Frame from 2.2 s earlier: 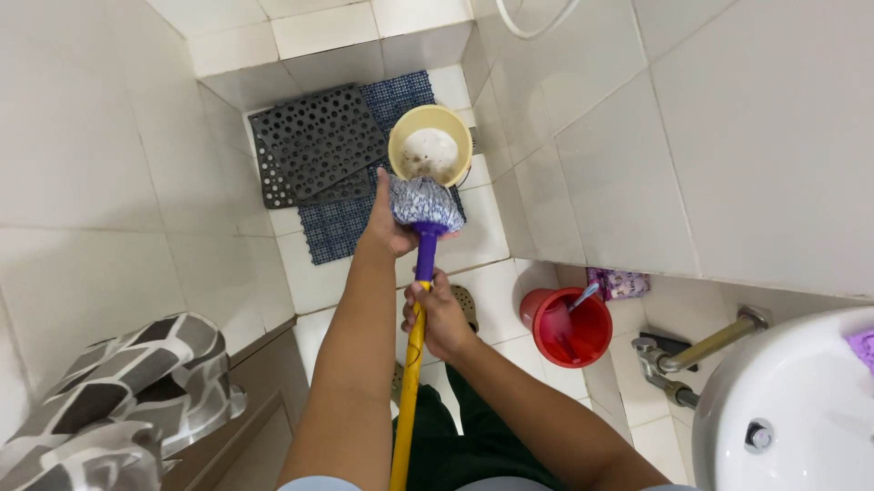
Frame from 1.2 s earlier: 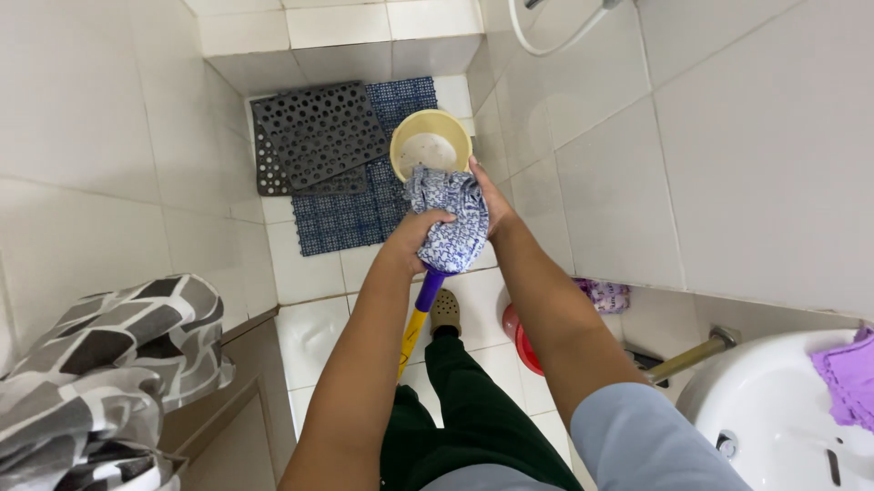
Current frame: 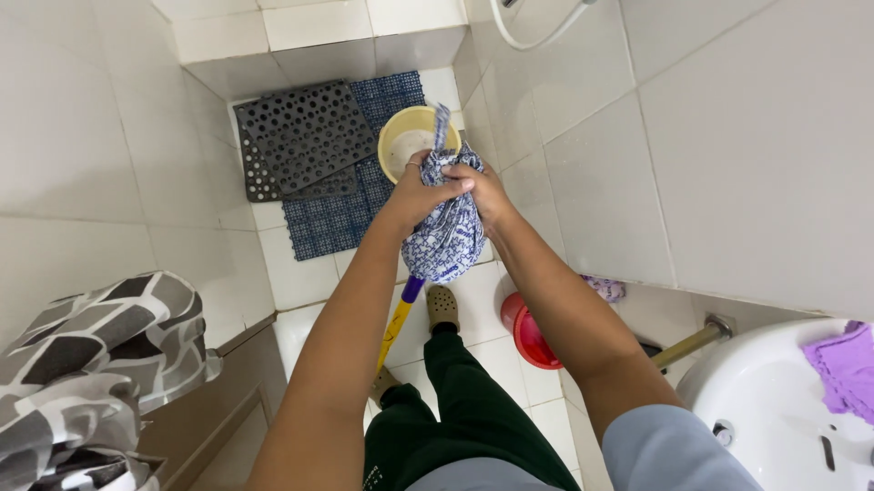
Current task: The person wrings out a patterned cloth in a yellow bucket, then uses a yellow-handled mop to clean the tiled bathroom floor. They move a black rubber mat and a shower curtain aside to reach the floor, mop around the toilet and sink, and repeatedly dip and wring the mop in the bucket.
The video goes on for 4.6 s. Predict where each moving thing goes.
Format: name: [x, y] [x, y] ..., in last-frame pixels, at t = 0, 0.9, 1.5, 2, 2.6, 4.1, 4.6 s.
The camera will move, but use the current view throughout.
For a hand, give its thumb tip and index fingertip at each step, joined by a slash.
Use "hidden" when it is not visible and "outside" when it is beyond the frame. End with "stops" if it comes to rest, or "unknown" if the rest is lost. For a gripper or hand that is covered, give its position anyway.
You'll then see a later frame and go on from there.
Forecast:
yellow-handled mop with blue-white head: [437, 251] [458, 237] [458, 229] [455, 228] [442, 219] [447, 212] [445, 213]
left hand: [469, 186]/[429, 154] [486, 171]/[452, 146] [489, 157]/[453, 166] [466, 150]/[456, 159] [446, 131]/[431, 137] [448, 152]/[417, 154] [464, 164]/[436, 145]
right hand: [450, 168]/[447, 159] [474, 153]/[466, 162] [491, 155]/[476, 168] [482, 156]/[466, 159] [464, 160]/[468, 152] [480, 151]/[453, 164] [467, 147]/[439, 151]

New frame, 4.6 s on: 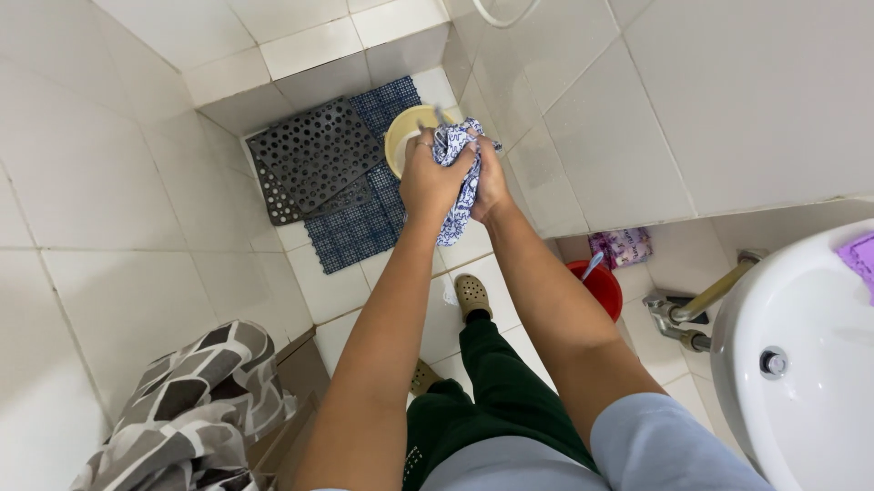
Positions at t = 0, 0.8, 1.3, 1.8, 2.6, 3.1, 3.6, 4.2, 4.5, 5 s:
yellow-handled mop with blue-white head: [460, 198] [459, 200] [435, 227] [438, 225] [447, 159] [452, 147] [447, 148] [445, 218] [462, 193] [460, 196]
left hand: [472, 146]/[441, 132] [458, 141]/[439, 143] [471, 195]/[419, 131] [457, 177]/[407, 139] [466, 167]/[413, 151] [471, 148]/[414, 146] [465, 144]/[413, 153] [472, 139]/[423, 115] [462, 131]/[443, 140] [447, 130]/[427, 134]
right hand: [472, 130]/[445, 138] [477, 138]/[467, 145] [481, 125]/[454, 132] [477, 153]/[446, 151] [483, 158]/[457, 160] [476, 150]/[459, 154] [474, 150]/[453, 166] [476, 126]/[451, 134] [474, 119]/[446, 129] [492, 137]/[456, 141]

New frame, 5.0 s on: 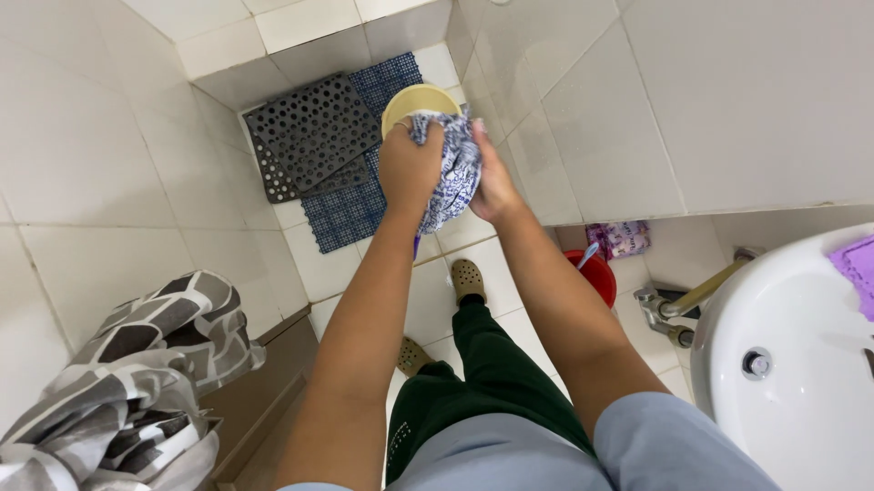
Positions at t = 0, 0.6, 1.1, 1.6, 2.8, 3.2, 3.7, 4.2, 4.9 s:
yellow-handled mop with blue-white head: [449, 188] [421, 234] [437, 255] [435, 331] [424, 440] outside outside outside outside
left hand: [434, 119]/[415, 124] [446, 149]/[413, 115] [410, 358]/[381, 321] [429, 438]/[418, 429] [474, 459]/[466, 452] outside/[506, 470] outside outside outside
right hand: [483, 127]/[446, 130] [412, 244]/[410, 244] [430, 235]/[431, 237] [439, 253]/[440, 255] outside/[539, 464] outside outside outside outside

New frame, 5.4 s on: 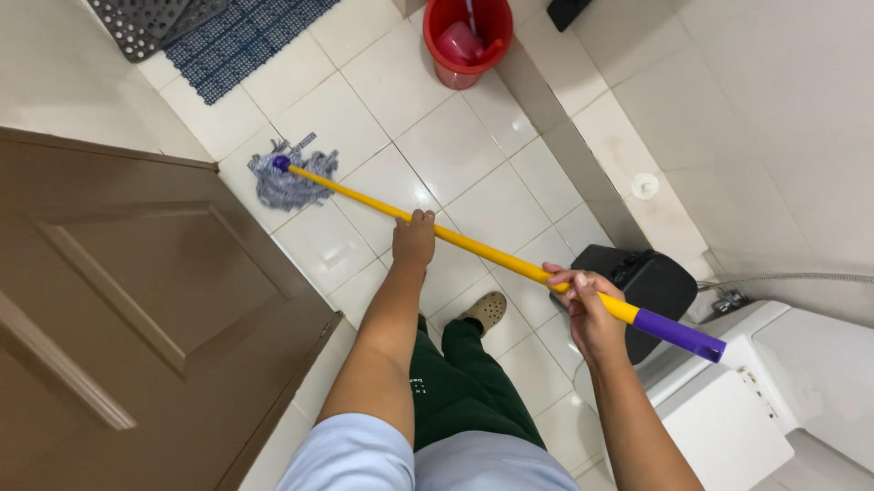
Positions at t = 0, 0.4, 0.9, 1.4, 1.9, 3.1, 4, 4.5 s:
yellow-handled mop with blue-white head: [457, 240] [515, 221] [546, 235] [426, 287] [584, 313] [627, 408] [534, 489] outside
left hand: [429, 226]/[431, 213] [497, 209]/[503, 201] [530, 217]/[537, 211] [414, 275]/[415, 265] [568, 289]/[572, 281] [612, 378]/[614, 373] [498, 453]/[505, 441] outside/[679, 471]
right hand: [583, 276]/[575, 294] [661, 301]/[641, 320] [669, 343]/[647, 359] [550, 327]/[541, 344] [766, 458]/[737, 466] outside outside outside

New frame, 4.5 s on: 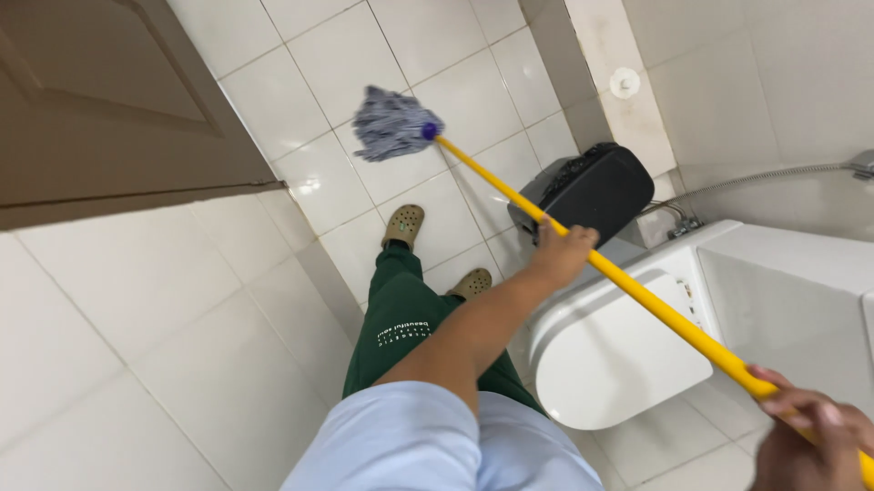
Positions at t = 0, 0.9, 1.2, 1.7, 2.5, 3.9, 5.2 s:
yellow-handled mop with blue-white head: [601, 265] [557, 233] [582, 221] [523, 131] [208, 349] [322, 360] [231, 333]
left hand: [574, 248]/[589, 233] [519, 233]/[510, 224] [570, 224]/[560, 210] [512, 166]/[508, 137] [135, 391]/[155, 398] [256, 487]/outside [166, 403]/[189, 414]
right hand: [822, 405]/[794, 429] [682, 226]/[686, 237] [762, 229]/[769, 238] [628, 52]/[641, 64] [255, 318]/[246, 314] [337, 374]/[326, 368] [279, 298]/[262, 291]

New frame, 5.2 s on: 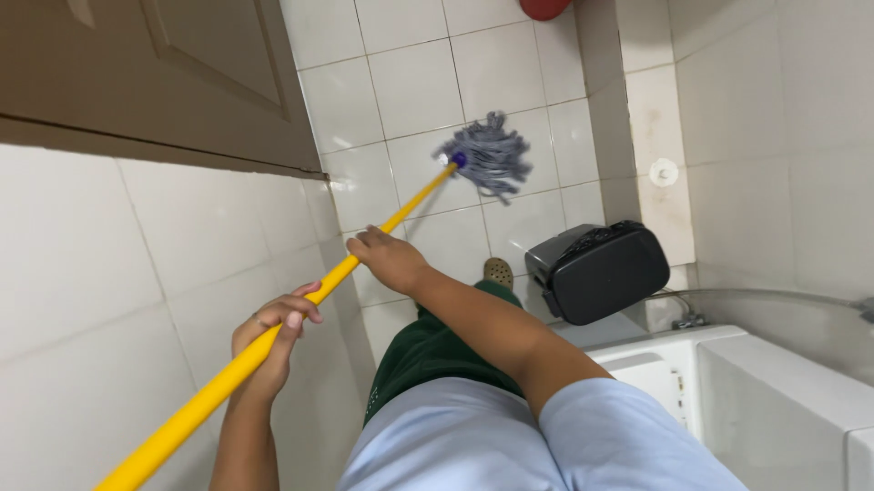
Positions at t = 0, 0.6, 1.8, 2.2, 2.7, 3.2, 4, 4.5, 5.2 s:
yellow-handled mop with blue-white head: [341, 270] [357, 189] outside outside outside outside outside outside outside
left hand: [301, 309]/[307, 326] [333, 213]/[333, 230] outside outside outside outside outside outside outside
right hand: [371, 257]/[358, 245] [388, 178]/[374, 164] outside outside outside outside outside outside outside

